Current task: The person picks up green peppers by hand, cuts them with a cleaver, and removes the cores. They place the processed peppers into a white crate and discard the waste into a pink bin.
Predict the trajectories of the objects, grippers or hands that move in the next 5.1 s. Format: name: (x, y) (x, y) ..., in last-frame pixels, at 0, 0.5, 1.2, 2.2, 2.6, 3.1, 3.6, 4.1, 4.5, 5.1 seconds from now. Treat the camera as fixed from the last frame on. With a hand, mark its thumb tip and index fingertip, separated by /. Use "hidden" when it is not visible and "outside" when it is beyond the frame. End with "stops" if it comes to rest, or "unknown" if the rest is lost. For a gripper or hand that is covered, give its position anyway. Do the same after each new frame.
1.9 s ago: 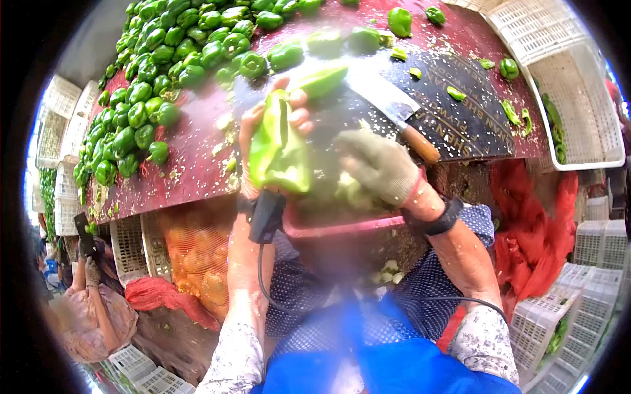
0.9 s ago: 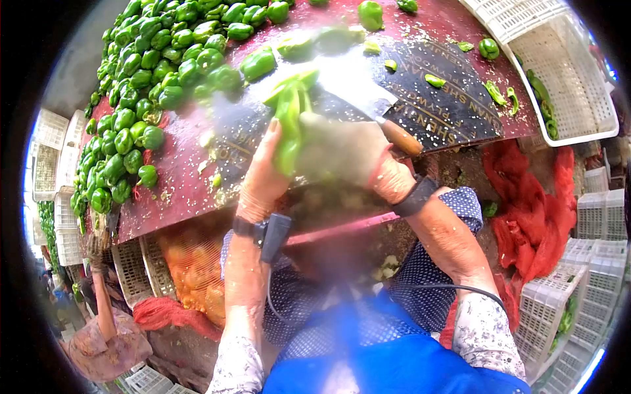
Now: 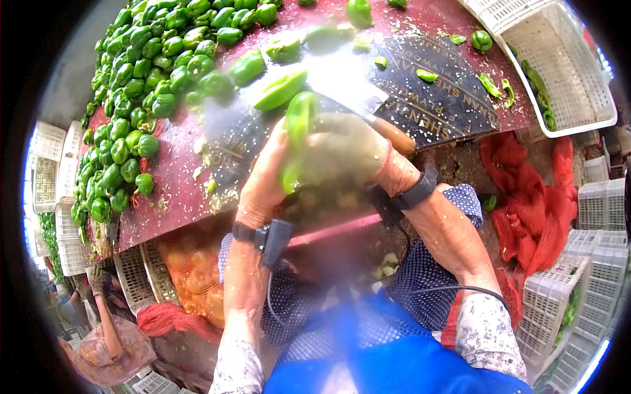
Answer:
long green pepper half: (298, 138) (292, 131) (294, 138) (263, 115) (312, 133) (555, 162) hidden hidden hidden hidden
long green pepper half: (280, 90) (280, 90) (280, 90) (280, 90) (280, 90) (280, 90) (280, 90) (263, 92) (232, 129) (267, 134)
left hand: (282, 134)/(300, 119) (270, 123)/(288, 107) (276, 131)/(293, 116) (244, 108)/(248, 87) (269, 120)/(285, 104) (312, 120)/(319, 123) (253, 117)/(275, 121) (226, 118)/(222, 100) (207, 127)/(226, 103) (240, 112)/(273, 96)
right hand: (305, 146)/(301, 149) (298, 170)/(303, 159) (320, 117)/(319, 111) (299, 115)/(299, 101) (330, 149)/(294, 117) (565, 171)/(562, 157) (612, 211)/(607, 195) (295, 85)/(293, 78) (256, 161)/(247, 139) (295, 172)/(285, 161)

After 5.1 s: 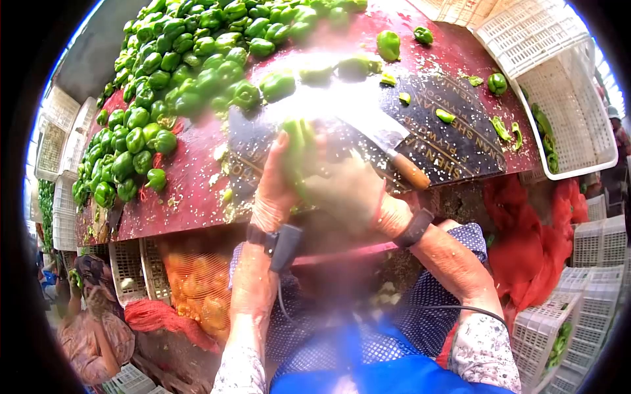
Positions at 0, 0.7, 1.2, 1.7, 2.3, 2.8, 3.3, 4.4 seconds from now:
long green pepper half: (298, 156) (295, 153) (254, 159) (336, 129) (540, 194) hidden hidden hidden
green bell pepper: (315, 74) (315, 74) (315, 74) (315, 74) (315, 74) (315, 74) (312, 68) (312, 162)
left hand: (278, 130)/(309, 120) (282, 138)/(306, 121) (223, 133)/(265, 112) (258, 123)/(284, 110) (287, 131)/(307, 119) (260, 135)/(276, 122) (224, 135)/(242, 122) (298, 141)/(303, 128)
right hand: (320, 195)/(313, 184) (309, 171)/(314, 167) (338, 171)/(332, 157) (378, 121)/(341, 93) (547, 217)/(553, 207) (608, 216)/(603, 205) (308, 66)/(310, 56) (303, 185)/(304, 157)

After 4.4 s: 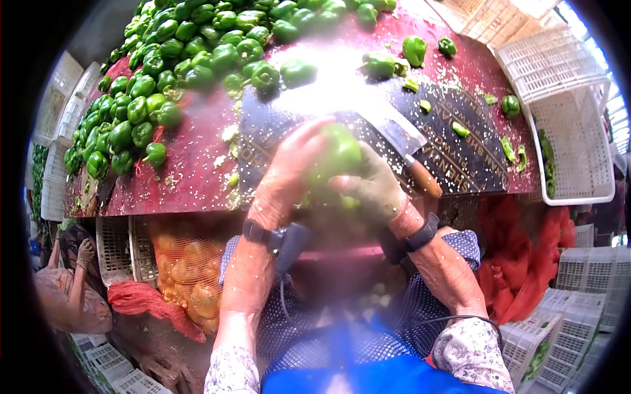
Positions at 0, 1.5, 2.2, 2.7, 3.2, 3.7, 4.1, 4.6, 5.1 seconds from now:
green bell pepper: (333, 158) (348, 159) (327, 141) (319, 135) (300, 129) (531, 202) hidden hidden hidden
left hand: (327, 135)/(330, 122) (354, 175)/(351, 125) (336, 158)/(333, 117) (313, 141)/(321, 112) (277, 125)/(296, 100) (355, 144)/(368, 127) (332, 138)/(346, 124) (267, 123)/(288, 109) (258, 128)/(283, 111)
right hand: (332, 183)/(332, 152) (358, 129)/(345, 121) (333, 155)/(337, 150) (317, 174)/(320, 163) (327, 211)/(324, 196) (537, 223)/(538, 206) (588, 287)/(592, 273) (332, 57)/(332, 41) (307, 72)/(315, 58)

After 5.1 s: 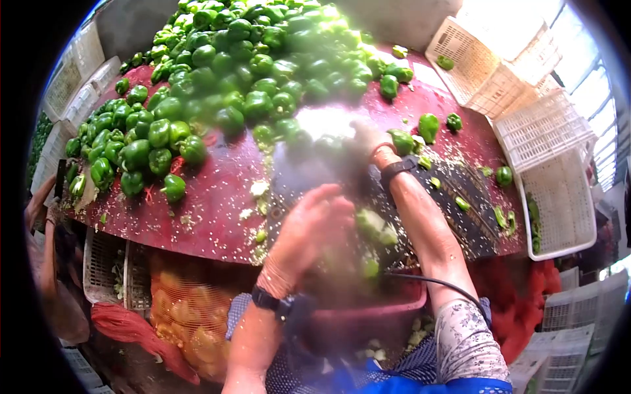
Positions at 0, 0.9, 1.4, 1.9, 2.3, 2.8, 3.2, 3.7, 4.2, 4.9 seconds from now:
green bell pepper: (333, 146) (371, 190) (377, 216) (380, 235) (367, 218) (357, 217) (350, 225) (365, 243) (374, 255) (390, 231)
left hand: (325, 204)/(337, 187) (323, 192)/(347, 186) (374, 206)/(386, 200) (396, 255)/(383, 203) (388, 227)/(373, 203) (383, 226)/(371, 196) (333, 210)/(349, 188) (340, 208)/(378, 214) (354, 216)/(389, 226) (365, 214)/(379, 207)
right hand: (344, 144)/(350, 130) (380, 192)/(367, 179) (384, 245)/(381, 218) (387, 254)/(379, 237) (371, 233)/(382, 221) (360, 235)/(356, 229) (383, 227)/(388, 208) (388, 215)/(389, 214) (395, 219)/(393, 210) (418, 222)/(401, 210)

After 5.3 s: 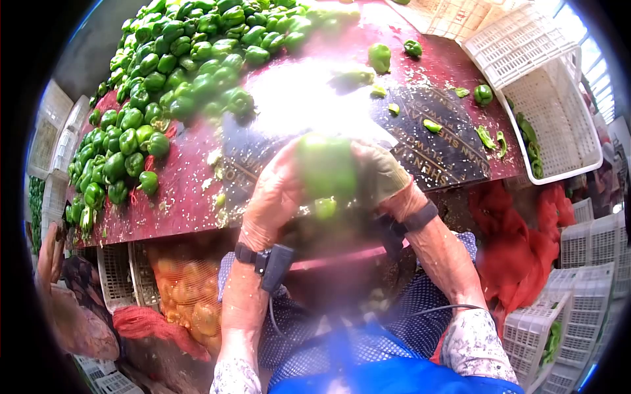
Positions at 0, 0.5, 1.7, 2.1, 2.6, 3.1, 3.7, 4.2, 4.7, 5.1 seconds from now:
green bell pepper: (327, 165) (324, 170) (278, 156) (280, 154) (273, 171) (277, 178) (291, 181) (561, 219) hidden hidden
cleaver with wooden handle: (377, 136) hidden (276, 171) (281, 181) (298, 171) (361, 139) stops
left hand: (294, 161)/(304, 138) (298, 154)/(310, 137) (262, 155)/(273, 139) (263, 164)/(275, 142) (253, 151)/(267, 139) (259, 155)/(272, 133) (258, 145)/(280, 133) (338, 172)/(341, 162) (354, 160)/(359, 148) (317, 161)/(324, 149)
right hand: (346, 151)/(331, 142) (351, 151)/(341, 142) (330, 196)/(312, 174) (321, 203)/(301, 185) (337, 191)/(319, 166) (319, 165)/(313, 160) (332, 175)/(319, 153) (566, 223)/(565, 210) (598, 256)/(595, 248) (386, 62)/(388, 52)

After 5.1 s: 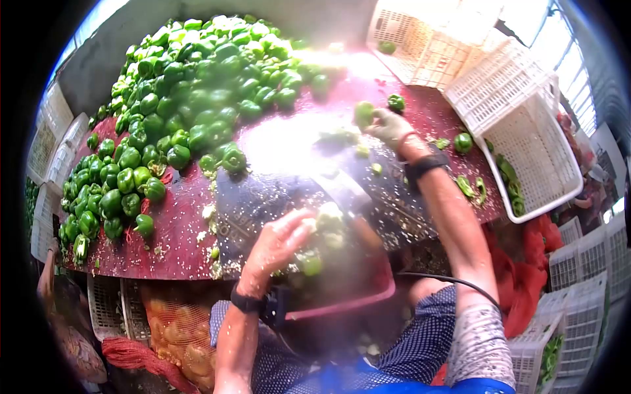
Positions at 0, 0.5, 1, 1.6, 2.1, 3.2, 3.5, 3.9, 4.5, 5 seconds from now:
green bell pepper: (332, 141) (292, 139) (259, 180) (256, 181) (232, 180) (290, 208) (292, 209) (289, 209) (293, 217) (306, 171)
cleaver with wooden handle: (346, 199) (346, 199) (346, 199) (346, 199) (342, 193) (341, 216) (324, 212) (305, 187) (311, 199) hidden
left hand: (305, 227)/(312, 216) (261, 200)/(264, 190) (235, 188)/(232, 172) (247, 187)/(242, 176) (201, 184)/(224, 174) (272, 209)/(273, 211) (286, 223)/(283, 218) (269, 216)/(267, 213) (280, 217)/(274, 212) (274, 201)/(272, 196)
right hand: (370, 124)/(372, 113) (290, 139)/(281, 138) (263, 171)/(251, 174) (264, 162)/(260, 157) (349, 217)/(349, 192) (361, 257)/(352, 236) (336, 246)/(329, 226) (327, 250)/(317, 221) (326, 210)/(327, 208) (378, 152)/(383, 151)

